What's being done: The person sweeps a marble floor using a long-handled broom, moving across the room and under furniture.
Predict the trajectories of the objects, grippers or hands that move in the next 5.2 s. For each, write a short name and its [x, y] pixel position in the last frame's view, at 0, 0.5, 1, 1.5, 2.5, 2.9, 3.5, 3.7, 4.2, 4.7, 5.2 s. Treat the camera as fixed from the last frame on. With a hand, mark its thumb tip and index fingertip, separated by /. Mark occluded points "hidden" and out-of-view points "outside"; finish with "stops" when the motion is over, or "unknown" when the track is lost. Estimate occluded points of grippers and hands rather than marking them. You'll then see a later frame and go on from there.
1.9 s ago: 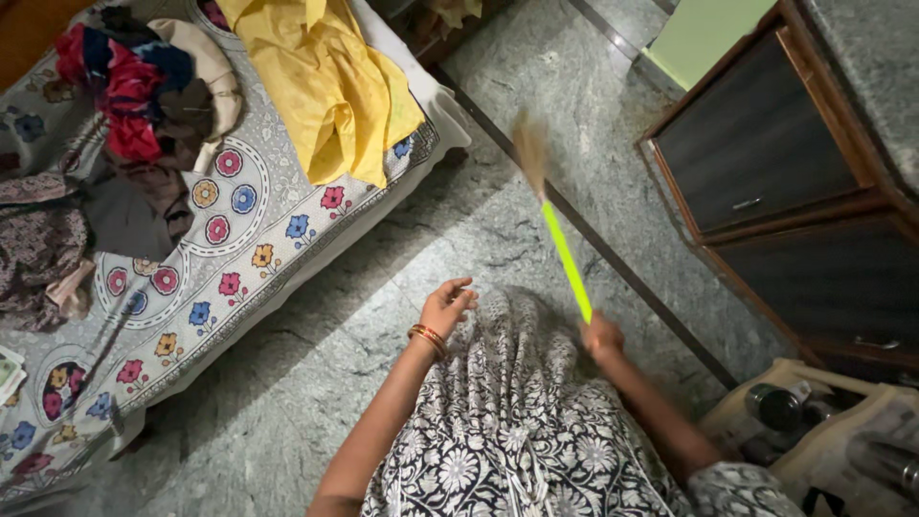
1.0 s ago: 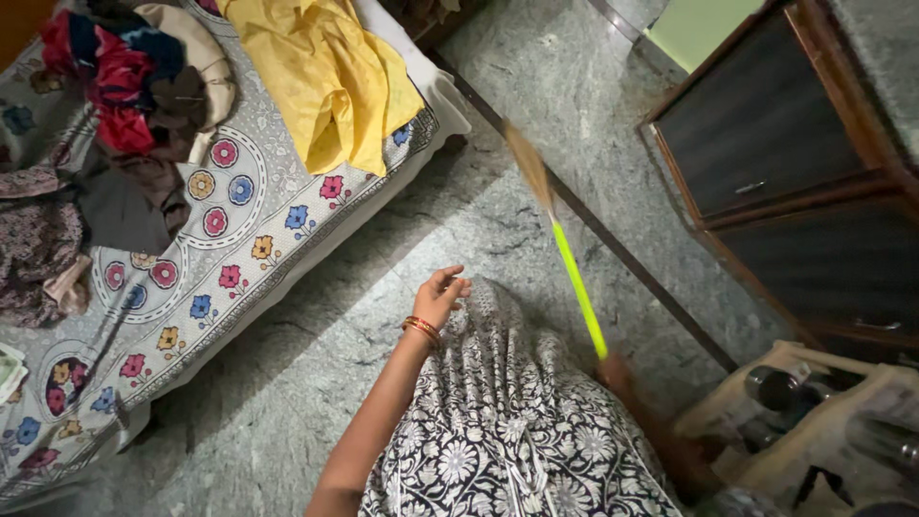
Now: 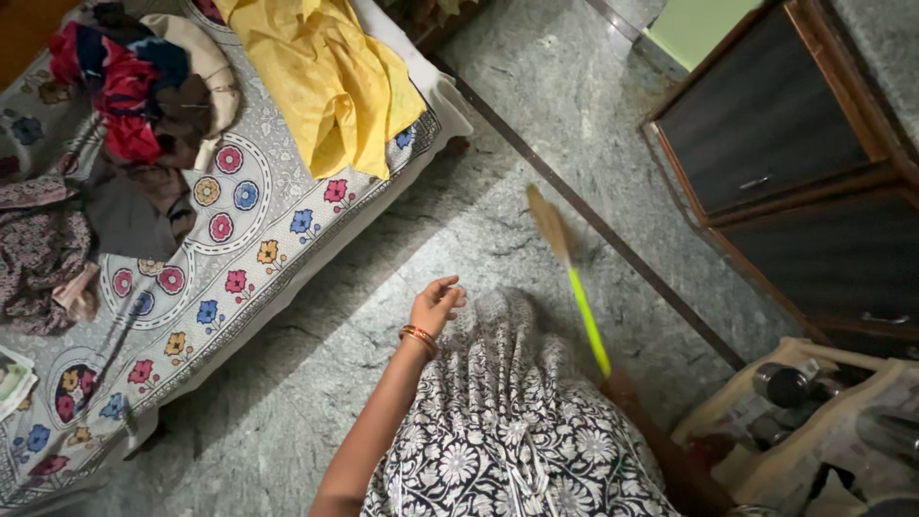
grass broom with neon green handle: [576, 281] [572, 194] [526, 271] [527, 209] [544, 240] [541, 207] [560, 228] [540, 213] [485, 333] [540, 228] [477, 360]
left hand: [455, 292]/[456, 279] [469, 288]/[470, 276] [455, 291]/[456, 279] [451, 296]/[452, 283] [447, 304]/[448, 292] [445, 318]/[447, 305] [464, 320]/[466, 309] [467, 324]/[469, 312] [466, 327]/[468, 315] [450, 345]/[451, 332] [451, 355]/[453, 341]
right hand: [603, 365]/[612, 352] [578, 292]/[597, 277] [585, 328]/[592, 324] [559, 302]/[569, 290] [571, 297]/[582, 295] [563, 285]/[573, 281] [594, 302]/[604, 298] [566, 311]/[579, 305] [538, 364]/[548, 360] [554, 309]/[566, 305] [538, 397]/[549, 393]

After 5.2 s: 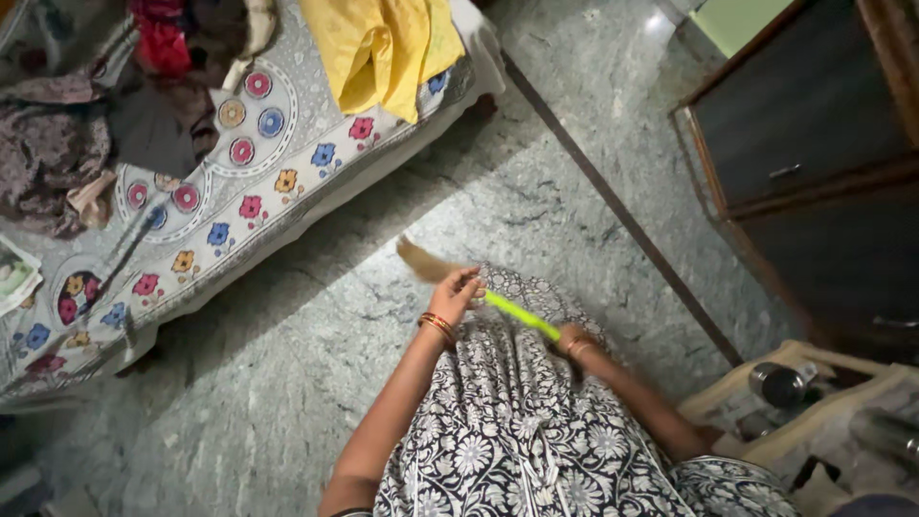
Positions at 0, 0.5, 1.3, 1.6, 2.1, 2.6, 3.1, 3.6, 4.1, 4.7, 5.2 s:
grass broom with neon green handle: [492, 297] [559, 224] [563, 260] [534, 274] [562, 307] [540, 304] [592, 318] [664, 344] [606, 246] [677, 278] [639, 174]
left hand: [474, 281]/[477, 269] [476, 310]/[478, 298] [482, 333]/[484, 321] [485, 337]/[487, 325] [508, 329]/[508, 315] [517, 330]/[519, 317] [519, 328]/[521, 314] [527, 330]/[527, 316] [533, 329]/[535, 315] [531, 251]/[534, 241] [501, 246]/[504, 237]
right hand: [548, 340]/[558, 340] [577, 306]/[591, 302] [608, 324]/[616, 324] [585, 357]/[593, 355] [631, 362]/[641, 355] [613, 389]/[620, 391] [675, 380]/[677, 376] [667, 427]/[688, 421] [609, 314]/[610, 325] [649, 334]/[661, 348] [628, 251]/[633, 262]

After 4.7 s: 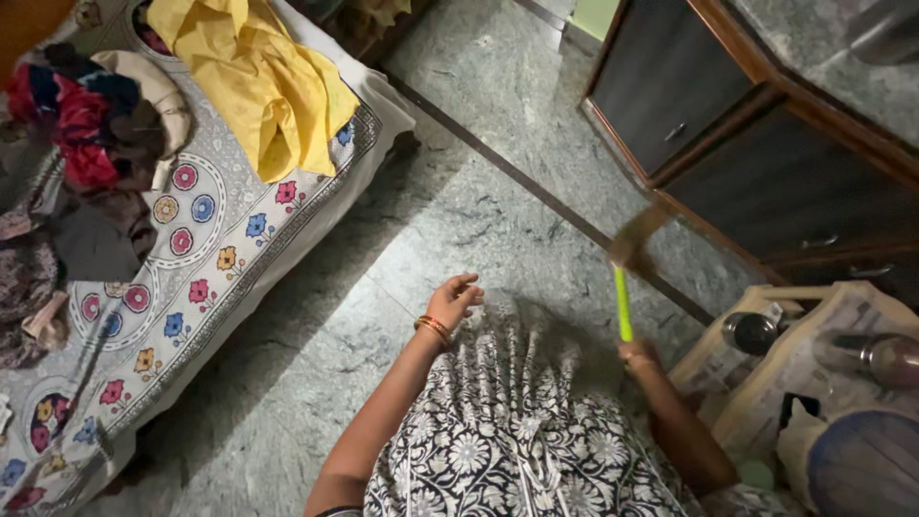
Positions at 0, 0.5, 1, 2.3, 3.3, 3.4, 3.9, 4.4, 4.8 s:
grass broom with neon green handle: [620, 277] [556, 193] [564, 214] [567, 183] [587, 266] [574, 254] [560, 248] [550, 198] [530, 258]
left hand: [473, 288]/[475, 277] [445, 290]/[447, 280] [451, 276]/[452, 266] [498, 293]/[494, 282] [502, 300]/[499, 291] [504, 300]/[501, 290] [507, 307]/[504, 298] stops
right hand: [610, 336]/[626, 347] [567, 265]/[575, 273] [572, 277]/[573, 288] [614, 262]/[625, 273] [626, 321]/[636, 322] [613, 308]/[622, 311] [647, 322]/[659, 308] [597, 255]/[609, 247] [609, 309]/[620, 304]

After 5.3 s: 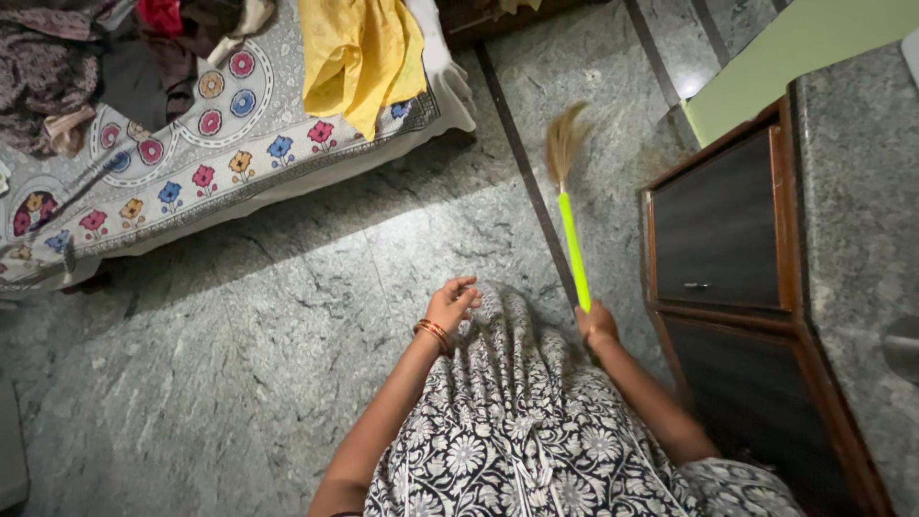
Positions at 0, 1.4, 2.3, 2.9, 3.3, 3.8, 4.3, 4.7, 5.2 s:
grass broom with neon green handle: [566, 210] [561, 147] [518, 158] [522, 177] [528, 146] [555, 150] [562, 225] [583, 235] [571, 290]
left hand: [471, 291]/[473, 280] [499, 164]/[504, 158] [462, 151]/[466, 145] [473, 169]/[479, 162] [477, 185]/[483, 179] [489, 184]/[494, 178] [497, 192]/[504, 184] [493, 187]/[500, 180] [486, 191]/[492, 185]
right hand: [572, 301]/[588, 302] [549, 237]/[563, 234] [546, 223]/[560, 220] [551, 240]/[567, 237] [529, 247]/[542, 241] [553, 233]/[565, 224] [590, 299]/[603, 303] [561, 354]/[575, 359] [548, 336]/[562, 339]

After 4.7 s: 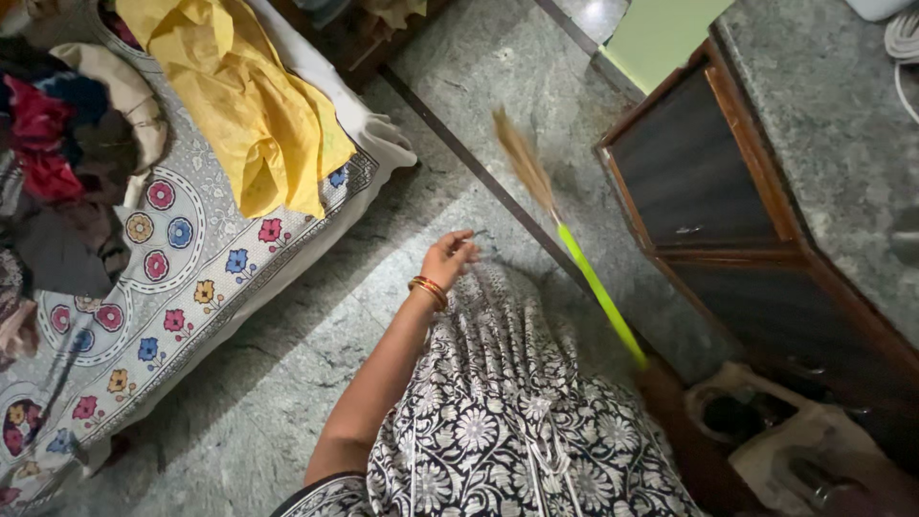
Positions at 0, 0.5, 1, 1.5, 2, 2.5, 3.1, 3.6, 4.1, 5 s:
grass broom with neon green handle: [569, 241] [581, 296] [470, 166] [483, 125] [455, 46] [431, 23] outside [462, 59] [521, 109] [541, 80]
left hand: [469, 246]/[472, 234] [464, 251]/[466, 241] [441, 239]/[444, 228] [417, 185]/[419, 179] [417, 94]/[420, 92] [430, 29]/[433, 28] [426, 17]/[427, 20] [432, 17]/[436, 18] [413, 27]/[420, 26] [399, 61]/[406, 61]
right hand: [601, 364]/[616, 362] [581, 350]/[594, 347] [502, 246]/[517, 240] [513, 191]/[520, 187] [499, 107]/[506, 107] [493, 72]/[498, 73] [509, 32]/[521, 36] [516, 129]/[527, 113] [497, 198]/[508, 214] [521, 123]/[508, 135]

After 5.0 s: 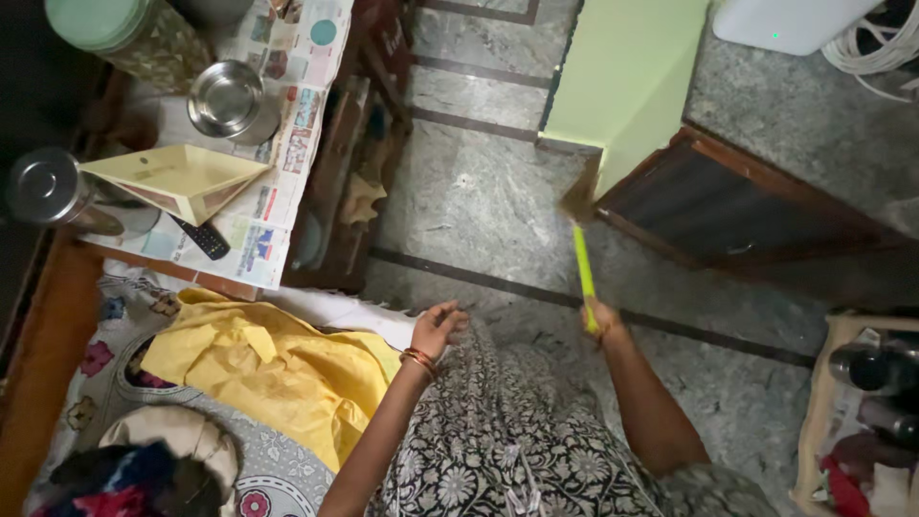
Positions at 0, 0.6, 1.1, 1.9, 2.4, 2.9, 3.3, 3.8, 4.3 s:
grass broom with neon green handle: [580, 240] [593, 248] [579, 247] [606, 250] [568, 242] [562, 227] [593, 240] [601, 232] [604, 240]
left hand: [455, 313]/[456, 303] [477, 308]/[478, 299] [485, 312]/[483, 301] [482, 315]/[479, 306] [487, 320]/[484, 309] [487, 323]/[486, 312] stops
right hand: [585, 287]/[580, 305] [590, 315]/[587, 321] [597, 329]/[594, 342] [612, 314]/[609, 332] [602, 321]/[604, 336] [584, 296]/[587, 307] [604, 291]/[600, 304] [604, 277]/[600, 289] [610, 291]/[605, 307]

